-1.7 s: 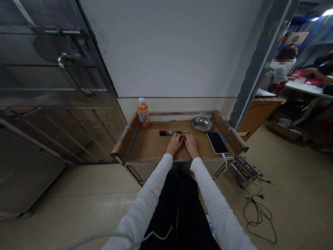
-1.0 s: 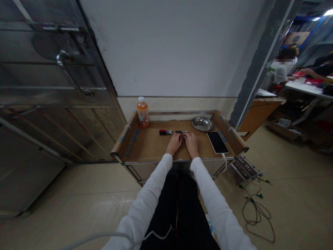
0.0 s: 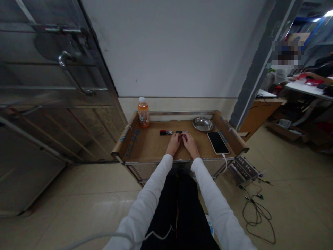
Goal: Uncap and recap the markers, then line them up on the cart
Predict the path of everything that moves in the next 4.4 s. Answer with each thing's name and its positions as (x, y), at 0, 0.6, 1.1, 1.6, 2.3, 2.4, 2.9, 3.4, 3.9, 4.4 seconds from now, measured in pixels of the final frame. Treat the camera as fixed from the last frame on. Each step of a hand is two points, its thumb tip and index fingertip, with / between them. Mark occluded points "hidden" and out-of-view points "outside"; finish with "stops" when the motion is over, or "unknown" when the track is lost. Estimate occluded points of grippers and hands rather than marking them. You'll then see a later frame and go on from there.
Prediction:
black-capped marker: (166, 134) (166, 134) (166, 134) (165, 134) (166, 134) (166, 135) (180, 136) stops
left hand: (180, 138)/(181, 138) (179, 138)/(179, 138) (181, 138)/(181, 138) (173, 136)/(173, 133) (171, 137)/(168, 134) (170, 137)/(168, 135) (182, 138)/(182, 137) (180, 135)/(178, 131) (174, 132)/(174, 129) (177, 134)/(178, 128)

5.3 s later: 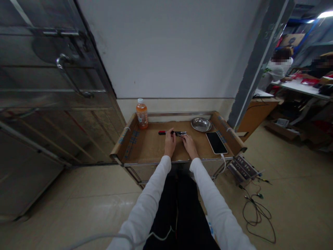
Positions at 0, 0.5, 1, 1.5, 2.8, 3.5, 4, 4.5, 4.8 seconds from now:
black-capped marker: (163, 134) (163, 134) (163, 134) (163, 134) (163, 134) (165, 134) (168, 135) (180, 138) (179, 135)
left hand: (174, 134)/(174, 129) (178, 136)/(179, 133) (178, 140)/(181, 139) (177, 138)/(180, 136) (179, 138)/(178, 139) (172, 139)/(169, 132) (172, 136)/(171, 135) (182, 138)/(180, 133) (182, 137)/(179, 131)
right hand: (182, 138)/(179, 136) (187, 135)/(186, 135) (187, 136)/(187, 136) (184, 138)/(184, 137) (187, 139)/(184, 139) (188, 139)/(185, 139) (188, 139)/(185, 137) (184, 139)/(181, 134) (183, 138)/(180, 135)

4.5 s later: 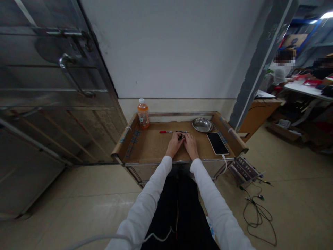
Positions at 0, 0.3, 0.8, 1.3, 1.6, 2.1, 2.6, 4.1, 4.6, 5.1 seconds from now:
left hand: (183, 138)/(181, 134) (183, 137)/(180, 132) (179, 135)/(177, 130) (180, 136)/(180, 129) (179, 135)/(178, 129) (176, 134)/(174, 129) (174, 133)/(173, 129) (173, 134)/(172, 130) stops

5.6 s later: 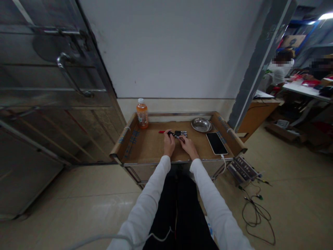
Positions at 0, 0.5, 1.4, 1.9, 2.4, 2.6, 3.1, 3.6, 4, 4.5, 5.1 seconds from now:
left hand: (171, 134)/(171, 131) (176, 136)/(177, 134) (178, 138)/(178, 139) (178, 136)/(179, 136) (179, 138)/(181, 138) (180, 139)/(180, 139) (180, 141)/(181, 140) (179, 140)/(179, 139) (178, 140)/(178, 139) (171, 137)/(171, 131) (171, 138)/(169, 132)

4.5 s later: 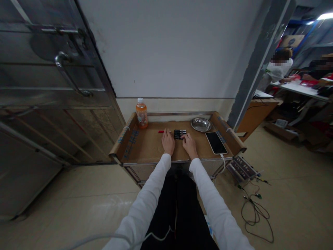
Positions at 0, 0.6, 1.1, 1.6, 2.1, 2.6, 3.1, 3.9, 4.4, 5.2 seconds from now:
red-capped marker: (164, 131) (165, 135) (180, 135) (179, 135) (178, 135) (175, 135) (181, 138) stops
left hand: (171, 137)/(170, 131) (170, 138)/(168, 132) (179, 138)/(181, 133) (180, 136)/(178, 131) (176, 135)/(175, 130) (173, 134)/(171, 130) (179, 139)/(179, 137) stops
right hand: (184, 140)/(181, 138) (185, 140)/(182, 140) (185, 138)/(183, 131) (182, 138)/(180, 136) (182, 138)/(179, 136) (182, 138)/(180, 136) (187, 135)/(185, 134) (187, 135)/(185, 135) (186, 137)/(184, 136) (184, 138)/(182, 137)

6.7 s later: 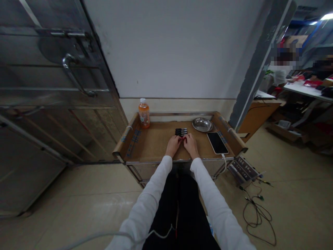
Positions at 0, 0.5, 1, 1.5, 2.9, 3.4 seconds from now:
left hand: (181, 141)/(182, 140) (178, 138)/(178, 138) (170, 138)/(171, 135) (170, 138)/(171, 136) (179, 141)/(180, 139) (180, 141)/(180, 140)

